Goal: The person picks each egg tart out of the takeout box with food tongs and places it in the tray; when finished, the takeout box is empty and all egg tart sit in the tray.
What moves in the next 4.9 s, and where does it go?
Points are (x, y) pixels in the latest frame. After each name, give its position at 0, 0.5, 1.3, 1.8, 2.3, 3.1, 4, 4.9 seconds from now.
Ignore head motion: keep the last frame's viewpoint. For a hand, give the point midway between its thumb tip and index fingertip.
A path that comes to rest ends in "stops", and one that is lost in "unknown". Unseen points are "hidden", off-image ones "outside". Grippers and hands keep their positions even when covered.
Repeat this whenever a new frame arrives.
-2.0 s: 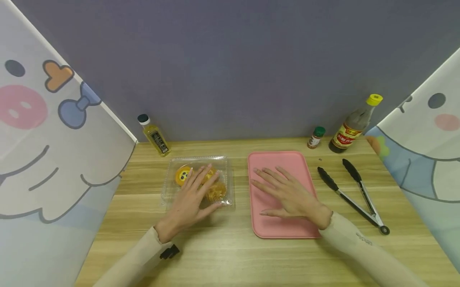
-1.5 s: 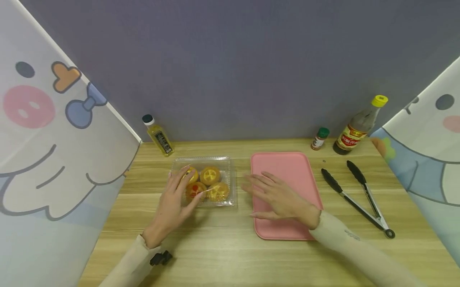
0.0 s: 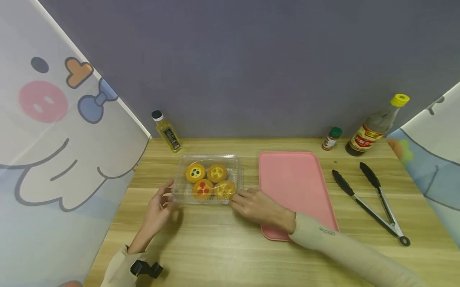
right hand: (232, 206) (224, 208) (214, 209) (202, 207) (196, 208) (187, 206) (186, 207) (183, 207)

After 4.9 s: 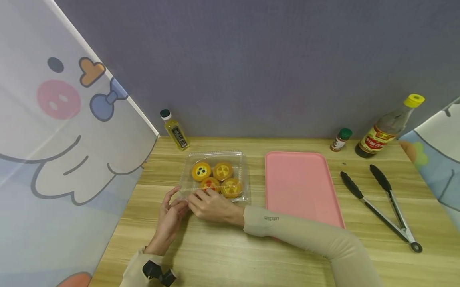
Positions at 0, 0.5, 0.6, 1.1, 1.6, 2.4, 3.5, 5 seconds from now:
right hand: (189, 205) (188, 202) (188, 202) (187, 202) (185, 201) (186, 202) (190, 164) (247, 131)

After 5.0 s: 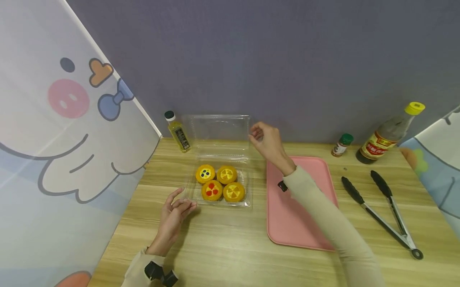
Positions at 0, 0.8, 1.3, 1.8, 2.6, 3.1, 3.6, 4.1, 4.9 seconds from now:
left hand: (183, 197) (183, 197) (183, 196) (183, 196) (181, 193) (182, 186) (182, 181) (183, 176) (184, 182)
right hand: (250, 133) (252, 142) (258, 146) (276, 157) (343, 175) (373, 192) (386, 206) (391, 207) (389, 209)

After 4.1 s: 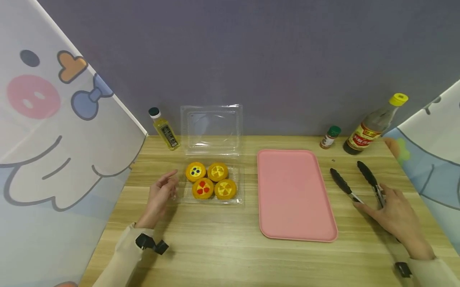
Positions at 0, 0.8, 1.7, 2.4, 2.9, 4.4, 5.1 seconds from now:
clear plastic takeout box: (211, 166) (213, 172) (214, 179) stops
black-tipped metal food tongs: (372, 203) (371, 203) (343, 187) (297, 181) (284, 181) (237, 180) (226, 179)
left hand: (172, 176) (173, 182) (174, 186) stops
right hand: (377, 196) (375, 199) (340, 185) (295, 181) (281, 182) (231, 182) (219, 183)

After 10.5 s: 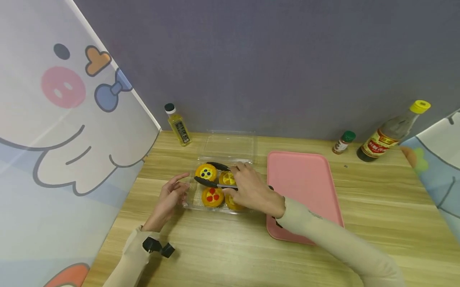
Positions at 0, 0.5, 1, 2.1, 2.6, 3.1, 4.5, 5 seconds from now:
black-tipped metal food tongs: (232, 178) (244, 175) (264, 174) (302, 176) (306, 176) (307, 176) (280, 180) (266, 184)
egg tart with dark blueberry dots: (206, 173) (215, 168) (232, 164) (271, 160) (277, 161) stops
right hand: (225, 182) (237, 180) (255, 175) (295, 176) (301, 176) (302, 177) (274, 183) (261, 187)

